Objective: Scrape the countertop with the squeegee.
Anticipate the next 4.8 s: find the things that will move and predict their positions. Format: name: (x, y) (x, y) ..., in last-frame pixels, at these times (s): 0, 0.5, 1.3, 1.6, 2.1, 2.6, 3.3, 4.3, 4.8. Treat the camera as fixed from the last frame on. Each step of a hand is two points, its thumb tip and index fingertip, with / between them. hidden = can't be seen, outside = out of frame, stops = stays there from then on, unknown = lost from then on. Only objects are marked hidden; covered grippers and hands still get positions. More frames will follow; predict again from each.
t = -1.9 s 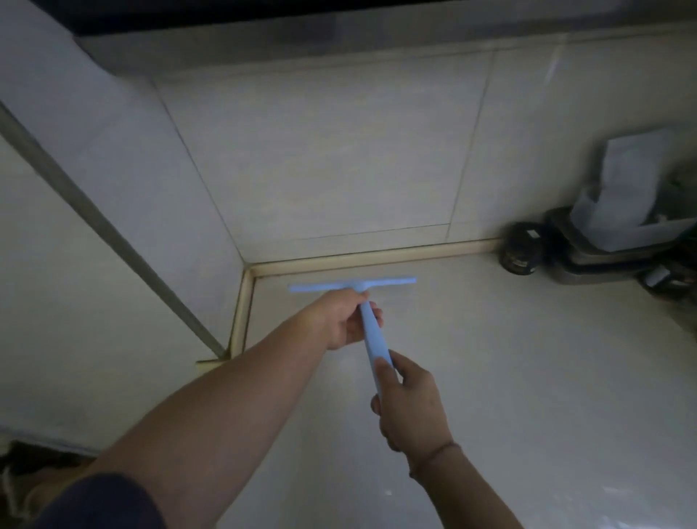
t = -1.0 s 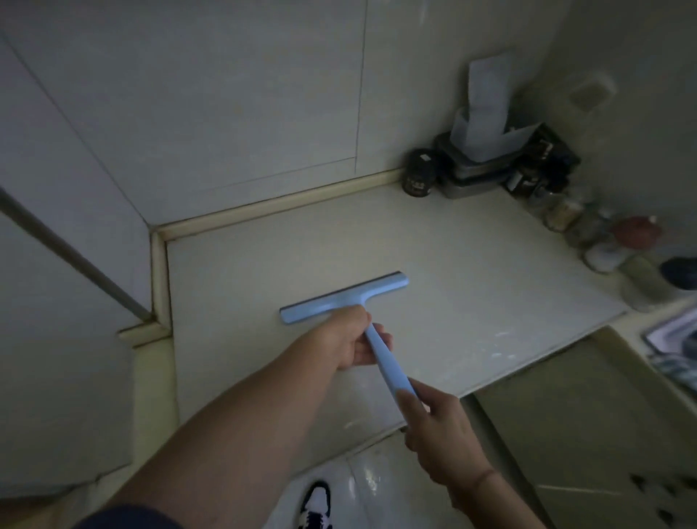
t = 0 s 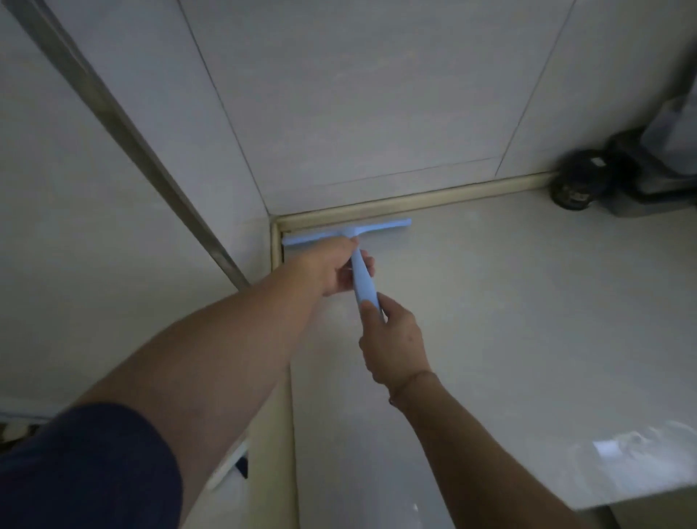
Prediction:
light blue squeegee: (356, 252) (367, 313) outside hidden hidden hidden hidden hidden hidden
left hand: (359, 240)/(368, 257) (364, 301)/(379, 320) (505, 491)/outside unknown
right hand: (368, 302)/(360, 309) (380, 382)/(374, 395) outside unknown

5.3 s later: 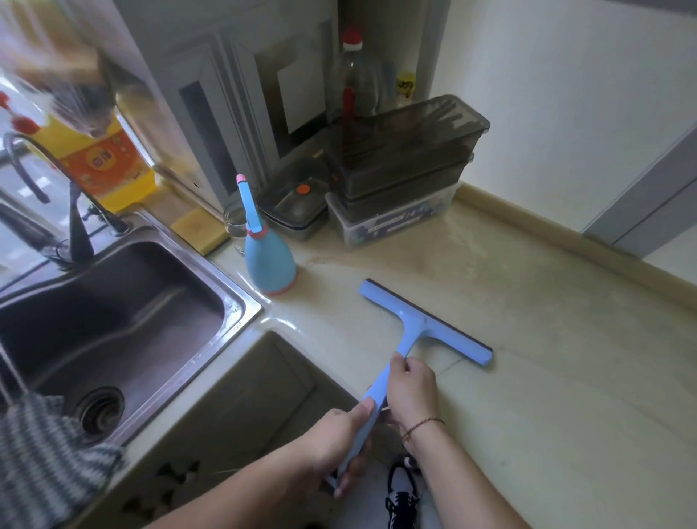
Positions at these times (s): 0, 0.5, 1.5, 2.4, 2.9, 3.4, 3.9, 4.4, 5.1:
light blue squeegee: (403, 350) (393, 369) (357, 332) (354, 358) (475, 304) (560, 257) (504, 301) (425, 399) (463, 407)
left hand: (370, 400)/(363, 452) (359, 425)/(351, 482) (341, 393)/(358, 437) (337, 430)/(355, 482) (439, 340)/(439, 376) (545, 290)/(554, 311) (482, 334)/(485, 369) (384, 451)/(382, 517) (459, 460)/(448, 485)
right hand: (393, 355)/(382, 377) (386, 372)/(380, 399) (353, 338)/(355, 365) (356, 366)/(353, 394) (468, 309)/(457, 331) (553, 260)/(543, 276) (494, 303)/(486, 318) (415, 401)/(409, 429) (426, 480)/(434, 509)

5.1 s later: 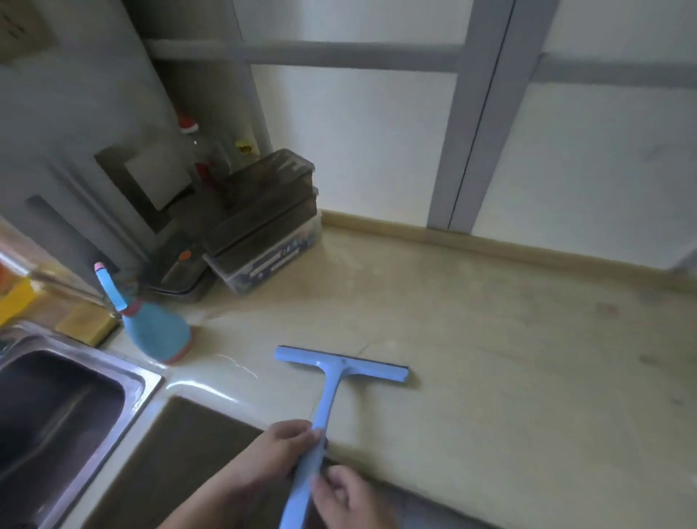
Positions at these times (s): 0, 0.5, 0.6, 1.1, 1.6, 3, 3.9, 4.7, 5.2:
light blue squeegee: (328, 395) (436, 285) (444, 273) (457, 273) (446, 374) (562, 315) (560, 372) (594, 497) outside
left hand: (330, 440)/(324, 464) (434, 292)/(443, 307) (443, 267)/(451, 282) (459, 270)/(462, 280) (442, 373)/(452, 383) (559, 307)/(568, 320) (542, 368)/(561, 376) (570, 468)/(586, 493) (692, 348)/outside
right hand: (304, 467)/(316, 489) (427, 343)/(416, 358) (443, 317)/(434, 331) (450, 309)/(442, 322) (440, 442)/(426, 472) (565, 360)/(547, 387) (569, 436)/(555, 468) outside outside

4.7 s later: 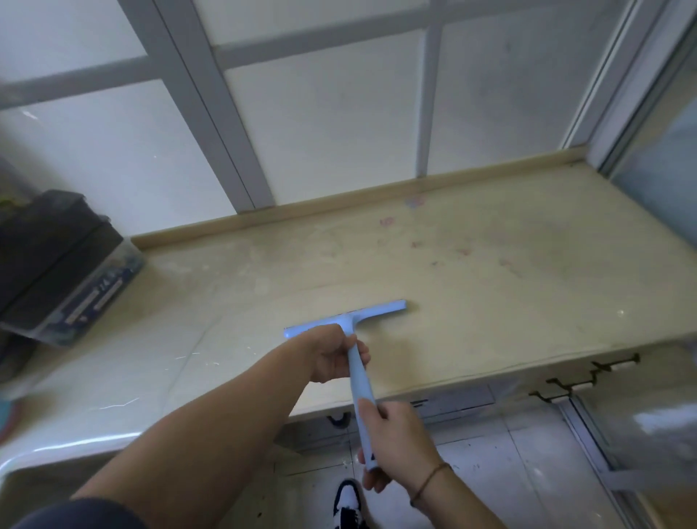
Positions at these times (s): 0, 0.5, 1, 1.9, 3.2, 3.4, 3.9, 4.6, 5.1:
light blue squeegee: (353, 347) (405, 226) (401, 197) (434, 304) (494, 212) (486, 189) (485, 185) (540, 261) (587, 317)
left hand: (352, 340)/(362, 350) (406, 223)/(413, 231) (399, 196)/(407, 201) (428, 304)/(441, 310) (485, 210)/(498, 216) (478, 189)/(489, 193) (480, 188)/(488, 194) (530, 259)/(541, 269) (571, 309)/(587, 323)
right hand: (362, 398)/(360, 435) (414, 258)/(411, 285) (412, 218)/(408, 236) (455, 350)/(467, 386) (518, 247)/(516, 273) (505, 213)/(507, 234) (503, 210)/(502, 227) (570, 298)/(574, 327) (632, 369)/(639, 411)

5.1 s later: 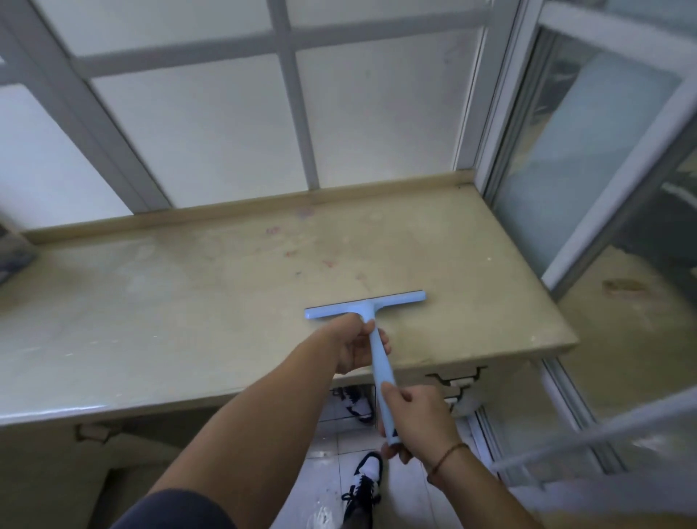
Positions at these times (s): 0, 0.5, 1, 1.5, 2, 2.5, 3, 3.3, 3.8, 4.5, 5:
light blue squeegee: (374, 333) (385, 322) (422, 204) (417, 186) (430, 227) (461, 303) (477, 337) (476, 303) (452, 195) (455, 196) (493, 263)
left hand: (376, 324)/(384, 339) (384, 313)/(394, 326) (420, 204)/(429, 210) (416, 190)/(422, 193) (429, 228)/(435, 233) (456, 298)/(465, 309) (474, 330)/(485, 345) (468, 298)/(479, 308) (450, 198)/(457, 202) (455, 198)/(460, 205) (488, 266)/(500, 268)
right hand: (383, 383)/(385, 423) (390, 364)/(395, 407) (436, 230)/(428, 242) (431, 211)/(425, 220) (449, 258)/(444, 275) (489, 352)/(486, 384) (510, 397)/(502, 430) (511, 354)/(506, 380) (476, 220)/(468, 231) (476, 216)/(473, 231) (528, 305)/(528, 329)

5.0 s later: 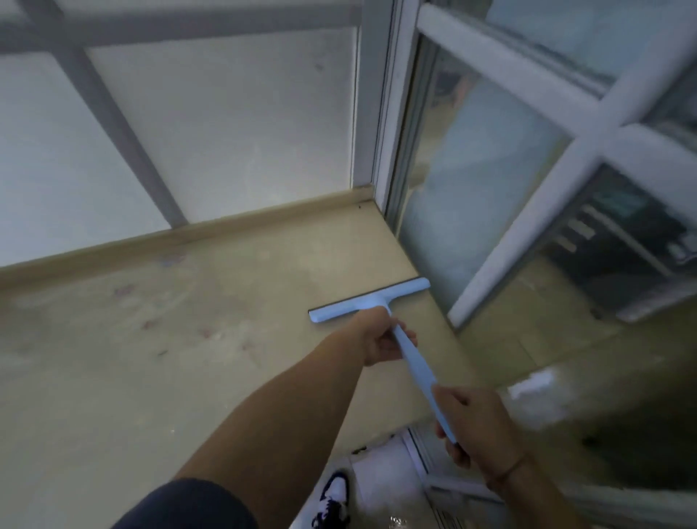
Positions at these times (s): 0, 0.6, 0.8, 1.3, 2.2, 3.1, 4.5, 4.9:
light blue squeegee: (395, 327) (446, 415) (402, 410) (231, 419) (126, 456) outside outside outside
left hand: (393, 322)/(404, 328) (440, 395)/(455, 413) (402, 385)/(412, 404) (243, 399)/(253, 417) (150, 426)/(156, 446) outside outside outside
right hand: (435, 384)/(437, 422) (496, 501)/outside (447, 498)/outside (253, 506)/outside outside outside outside outside

